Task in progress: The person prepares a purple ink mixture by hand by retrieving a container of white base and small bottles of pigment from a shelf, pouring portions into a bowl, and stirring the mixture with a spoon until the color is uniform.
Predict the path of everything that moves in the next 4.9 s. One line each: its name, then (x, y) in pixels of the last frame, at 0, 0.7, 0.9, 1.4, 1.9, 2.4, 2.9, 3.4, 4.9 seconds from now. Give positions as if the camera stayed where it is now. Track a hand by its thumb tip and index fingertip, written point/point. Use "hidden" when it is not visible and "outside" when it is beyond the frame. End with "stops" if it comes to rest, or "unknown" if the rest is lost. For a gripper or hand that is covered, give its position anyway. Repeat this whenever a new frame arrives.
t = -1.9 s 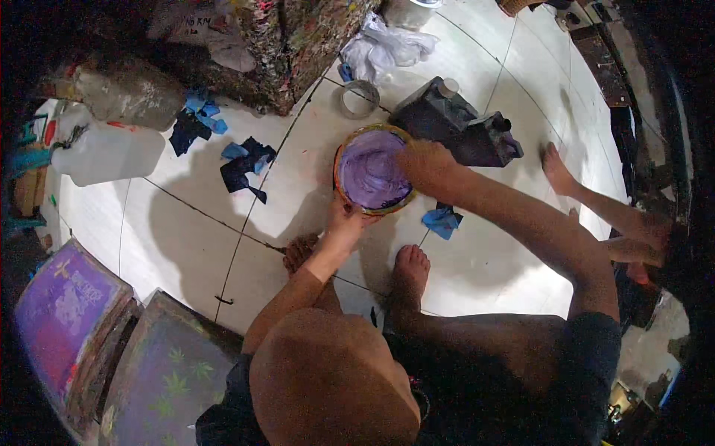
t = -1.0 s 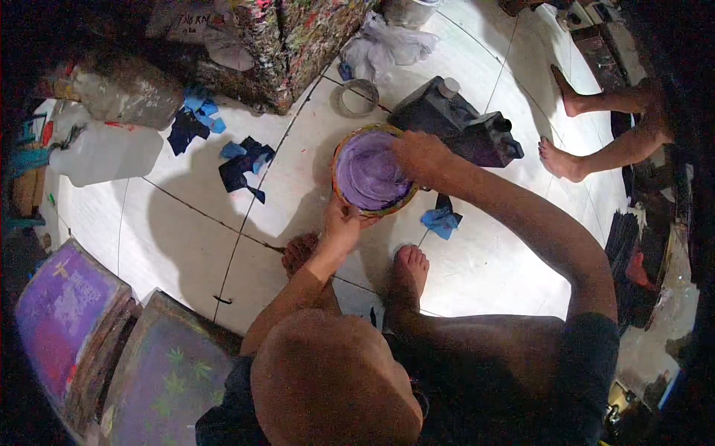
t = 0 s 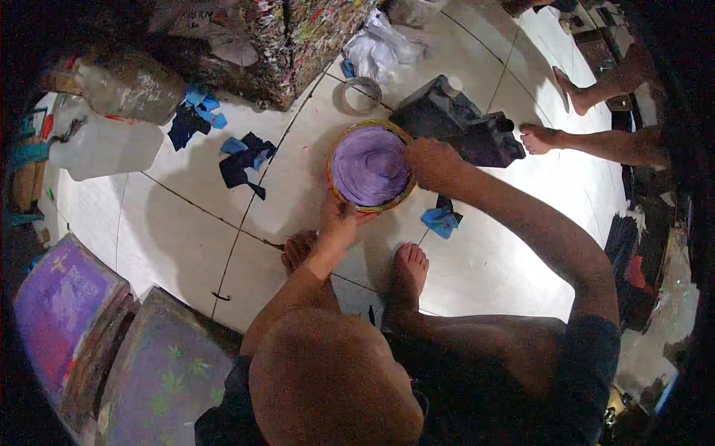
round tub of purple ink: (371, 167) (378, 170) (375, 169) (383, 172) (376, 173) (383, 177) (380, 173) (383, 169) (386, 173)
metal spoon: (399, 156) (401, 172) (397, 155) (398, 158) (399, 160) (402, 166) (405, 171) (402, 140) (407, 155)
left hand: (360, 202)/(356, 181) (360, 205)/(356, 184) (358, 203)/(353, 186) (362, 204)/(356, 183) (362, 205)/(356, 184) (358, 208)/(354, 193) (360, 201)/(356, 185) (350, 157)/(349, 157) (364, 200)/(356, 181)
right hand: (416, 173)/(414, 169) (408, 177)/(411, 174) (411, 166)/(414, 164) (403, 175)/(405, 173) (409, 181)/(410, 176) (406, 167)/(405, 167) (425, 180)/(424, 175) (427, 149)/(426, 142) (419, 176)/(418, 173)

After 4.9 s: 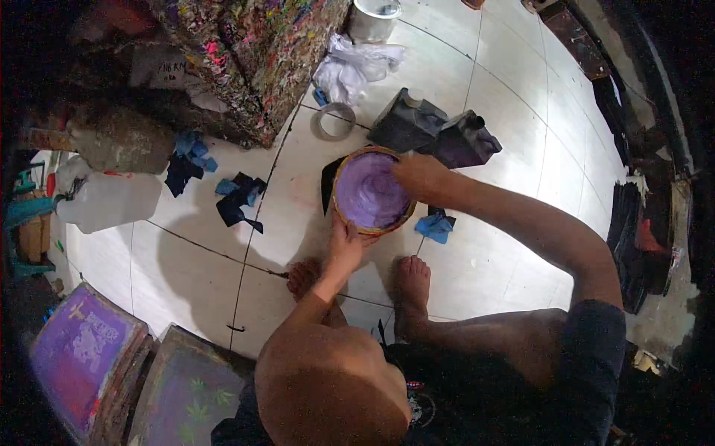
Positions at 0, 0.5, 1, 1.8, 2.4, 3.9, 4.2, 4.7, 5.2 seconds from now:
metal spoon: (390, 171) (387, 187) (385, 203) (385, 191) (384, 183) (383, 174) (396, 182) (407, 197) (407, 197)
blue-gray pigment jug: (404, 123) (404, 123) (404, 123) (404, 123) (404, 123) (404, 123) (404, 123) (404, 123) (401, 98)
white screw cap: (414, 96) (414, 96) (414, 96) (414, 96) (414, 96) (414, 96) (414, 96) (414, 96) (406, 52)
left hand: (357, 220)/(347, 203) (352, 221)/(347, 204) (354, 223)/(348, 206) (349, 228)/(340, 210) (348, 231)/(344, 213) (354, 227)/(340, 206) (359, 229)/(343, 202) (313, 230)/(305, 210) (249, 198)/(241, 186)
right hand: (404, 189)/(403, 186) (398, 195)/(394, 192) (397, 209)/(397, 208) (391, 191)/(393, 188) (395, 193)/(396, 188) (391, 190)/(387, 182) (392, 191)/(385, 188) (429, 178)/(433, 157) (430, 112)/(430, 72)

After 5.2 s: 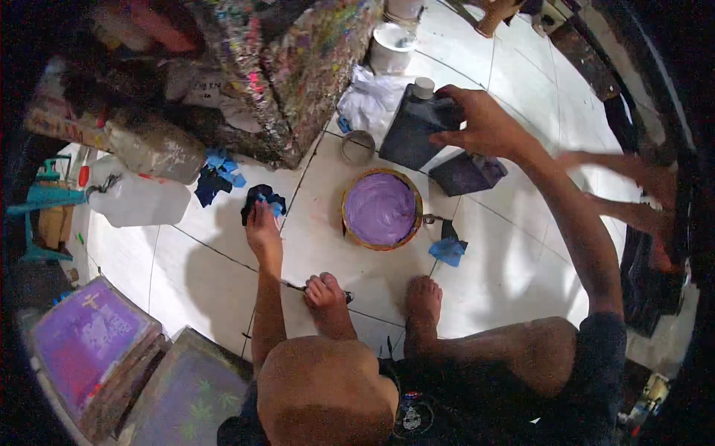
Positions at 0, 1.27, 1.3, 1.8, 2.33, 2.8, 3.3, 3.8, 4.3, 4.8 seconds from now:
blue-gray pigment jug: (419, 128) (99, 98) (142, 66) (166, 107) (165, 131) (149, 100) (136, 84) (126, 89) (187, 151) (202, 146)
white screw cap: (423, 87) (70, 97) (105, 66) (111, 159) (107, 173) (86, 143) (72, 127) (83, 124) hidden hidden
navy and light blue rag: (264, 203) (261, 219) stops
left hand: (279, 213)/(272, 201) (202, 84)/(157, 67) (207, 78)/(161, 60) (200, 127)/(150, 130) (183, 151)/(135, 157) (166, 121)/(119, 133) (159, 102)/(115, 116) (161, 114)/(105, 130) (225, 174)/(156, 146) (238, 180)/(171, 148)
right hand: (444, 141)/(445, 104) (169, 39)/(107, 32) (164, 37)/(90, 35) outside outside outside outside outside (165, 163)/(130, 73) (234, 71)/(188, 18)

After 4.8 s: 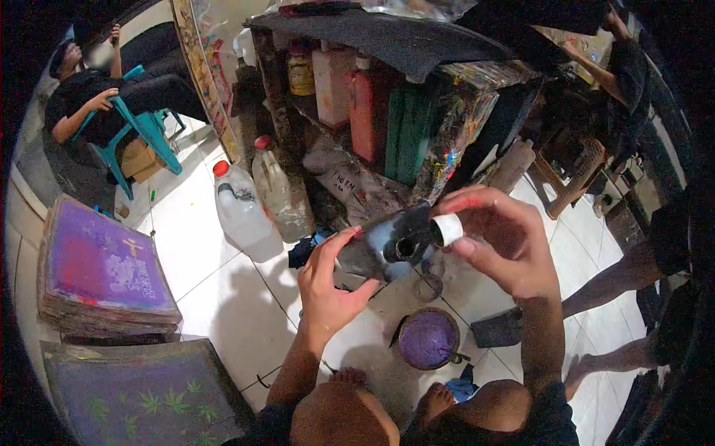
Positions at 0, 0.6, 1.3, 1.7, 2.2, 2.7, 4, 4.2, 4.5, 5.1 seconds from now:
blue-gray pigment jug: (382, 248) (371, 236) (353, 232) (354, 224) (413, 219) (451, 226) (470, 255) (465, 267) (459, 273) (454, 275)
white screw cap: (447, 230) (439, 265) (424, 276) (427, 276) (461, 288) (489, 311) (557, 265) (538, 263) (526, 263) (506, 263)
left hand: (374, 274)/(353, 231) (358, 269)/(342, 234) (338, 263)/(337, 231) (335, 258)/(340, 228) (380, 260)/(343, 211) (437, 263)/(396, 191) (451, 287)/(424, 220) (452, 296)/(435, 232) (450, 304)/(442, 246) (451, 301)/(447, 251)
right hand: (458, 248)/(450, 210) (454, 278)/(446, 241) (434, 295)/(426, 258) (437, 295)/(430, 257) (468, 307)/(466, 267) (495, 333)/(492, 291) (549, 287)/(562, 243) (539, 288)/(550, 239) (529, 286)/(537, 246) (515, 281)/(511, 248)

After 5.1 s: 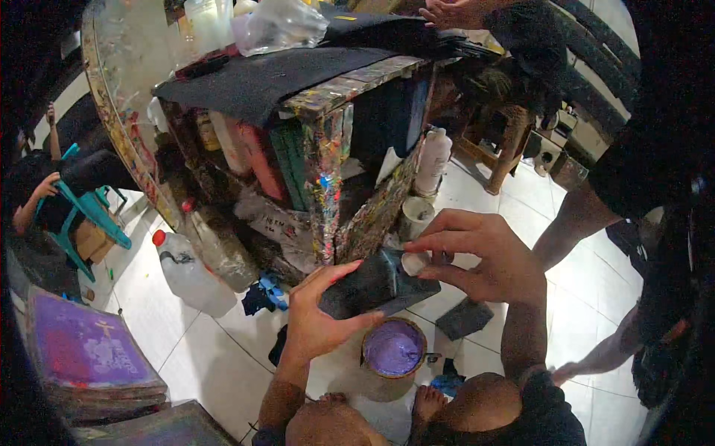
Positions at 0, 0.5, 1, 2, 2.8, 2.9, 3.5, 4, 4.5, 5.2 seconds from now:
blue-gray pigment jug: (374, 287) (213, 225) (189, 127) hidden hidden hidden hidden hidden hidden hidden
dark purple pigment jug: (464, 318) (464, 318) (457, 316) (491, 199) (492, 227) (491, 230) (467, 338) (434, 368) stops
white screw cap: (414, 262) (176, 184) hidden hidden hidden hidden hidden hidden hidden hidden
left hand: (379, 312)/(359, 265) (214, 240)/(180, 225) (200, 142)/(184, 136) (300, 343)/(289, 330) (275, 363)/(246, 356) (275, 367)/(246, 359) (265, 373)/(263, 377) (302, 371)/(304, 367) (301, 365)/(304, 371) (316, 372)/(314, 376)
right hand: (432, 277)/(413, 247) (486, 274)/(491, 248) (462, 327)/(479, 302) (514, 178)/(527, 156) (505, 214)/(519, 190) (504, 220)/(520, 193) (479, 335)/(487, 300) (433, 371)/(435, 334) (426, 364)/(429, 331) (424, 361)/(429, 332)

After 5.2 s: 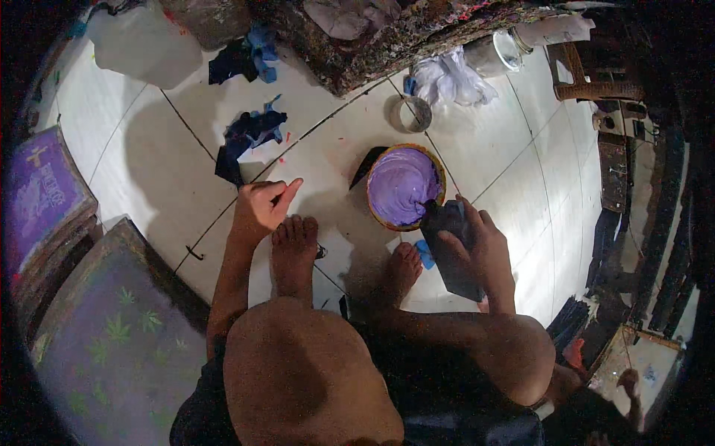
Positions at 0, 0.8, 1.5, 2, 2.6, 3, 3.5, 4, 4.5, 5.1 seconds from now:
metal spoon: (422, 204) (422, 204) (422, 204) (422, 204) (422, 209) (429, 191) (412, 199) (412, 205) (420, 187) (398, 187)
dark purple pigment jug: (452, 246) (453, 243) (529, 200) (489, 163) stops
left hand: (290, 188)/(284, 193) (287, 190)/(290, 187) (313, 185)/(310, 185) (360, 218)/(360, 188) (373, 210)/(363, 179) (364, 213)/(356, 180) (373, 212)/(365, 181) stops
right hand: (444, 235)/(462, 199) (450, 239)/(471, 195) (547, 227)/(572, 196) (491, 198)/(506, 192) (429, 216)/(440, 213) (448, 205)/(445, 198) (424, 216)/(425, 209) (428, 217)/(429, 213) (433, 209)/(434, 202) (415, 208)/(411, 203)

